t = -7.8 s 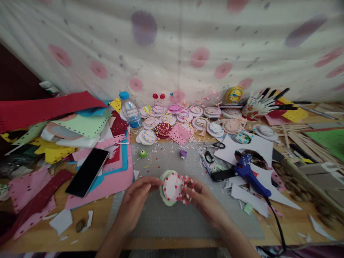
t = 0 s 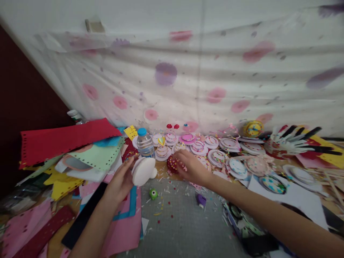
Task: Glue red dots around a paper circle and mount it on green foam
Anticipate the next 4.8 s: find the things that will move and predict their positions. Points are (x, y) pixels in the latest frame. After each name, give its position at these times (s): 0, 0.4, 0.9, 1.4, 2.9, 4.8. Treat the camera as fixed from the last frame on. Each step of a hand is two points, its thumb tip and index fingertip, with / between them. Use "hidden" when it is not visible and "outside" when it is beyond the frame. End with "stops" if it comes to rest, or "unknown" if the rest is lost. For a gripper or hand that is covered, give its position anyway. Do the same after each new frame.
white round ornament with blue and yellow dots: (143, 171) (139, 175) (157, 191) (163, 199) (149, 176) (149, 181)
small white disc: (153, 173) (154, 173) (163, 171) stops
left hand: (134, 157)/(138, 156) (137, 167)/(131, 157) (161, 203)/(149, 168) (153, 199)/(150, 187) (145, 175)/(144, 172) outside
right hand: (177, 165)/(171, 162) (157, 178)/(152, 174) (170, 190)/(157, 193) (173, 210)/(165, 203) (210, 236)/(203, 244) outside

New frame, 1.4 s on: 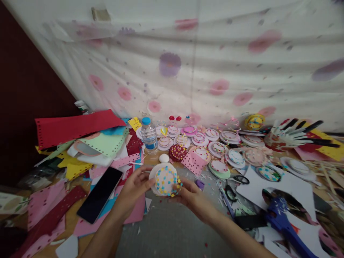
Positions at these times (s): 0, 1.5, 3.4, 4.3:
white round ornament with blue and yellow dots: (164, 179) (152, 163) (151, 166) (151, 166)
left hand: (156, 178)/(154, 170) (148, 161)/(147, 159) (68, 243)/(71, 222) (91, 166)/(92, 158)
right hand: (173, 186)/(166, 182) (205, 209)/(199, 215) (247, 253)/(233, 236) (203, 251)/(190, 245)

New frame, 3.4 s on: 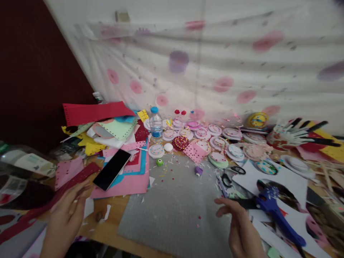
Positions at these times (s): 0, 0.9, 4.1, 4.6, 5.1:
pale foam sheet with circular cutouts: hidden (127, 141) (129, 135) (129, 127) hidden
light green perforated felt piece: (118, 129) (118, 129) (118, 129) (116, 123) (113, 99)
left hand: (90, 193)/(91, 182) (106, 144)/(107, 138) (112, 146)/(124, 139) (112, 144)/(122, 134) (114, 147)/(125, 137)
right hand: (232, 216)/(221, 203) (196, 217)/(185, 212) (129, 137)/(133, 135) (135, 131)/(139, 130) unknown

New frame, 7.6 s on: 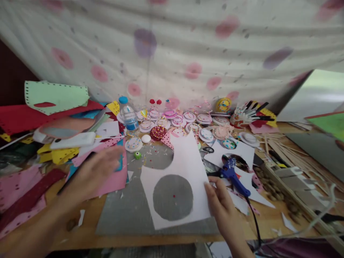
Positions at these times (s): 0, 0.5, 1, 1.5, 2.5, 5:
pale foam sheet with circular cutouts: (183, 170) (174, 207) (170, 211) (166, 191) (171, 183) (166, 183)
long black tool: (215, 175) (215, 175) (215, 175) (215, 175) (210, 174) (206, 175)
blue hot glue gun: (233, 177) (233, 177) (233, 177) (231, 175) (226, 173) (226, 173)
white paper sheet with oval holes: (231, 153) (231, 153) (231, 153) (231, 153) (231, 153) (246, 147)
left hand: (119, 161)/(123, 150) (124, 224)/(142, 214) (137, 242)/(143, 222) (156, 256)/(154, 228) (151, 225)/(162, 215) unknown
right hand: (207, 184)/(205, 184) (211, 202)/(209, 192) (244, 207)/(236, 203) (233, 185)/(236, 178) (223, 178)/(211, 171) (240, 159)/(241, 160)

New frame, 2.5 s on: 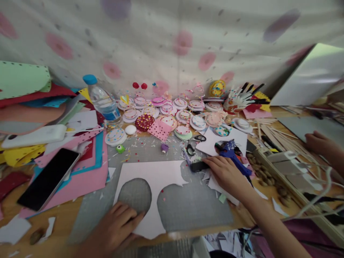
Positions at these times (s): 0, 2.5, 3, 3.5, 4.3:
pale foam sheet with circular cutouts: (155, 181) (148, 182) (148, 182) (148, 182) (143, 185)
black marker with green end: hidden (230, 142) (230, 139) (225, 166) (185, 194)
long black tool: (200, 166) (194, 170) stops
white paper sheet with oval holes: (223, 140) (239, 134) (238, 139) stops
right hand: (214, 168)/(202, 162) (232, 147)/(232, 148) (230, 143)/(232, 144) (214, 168)/(218, 160) (194, 169)/(178, 189)

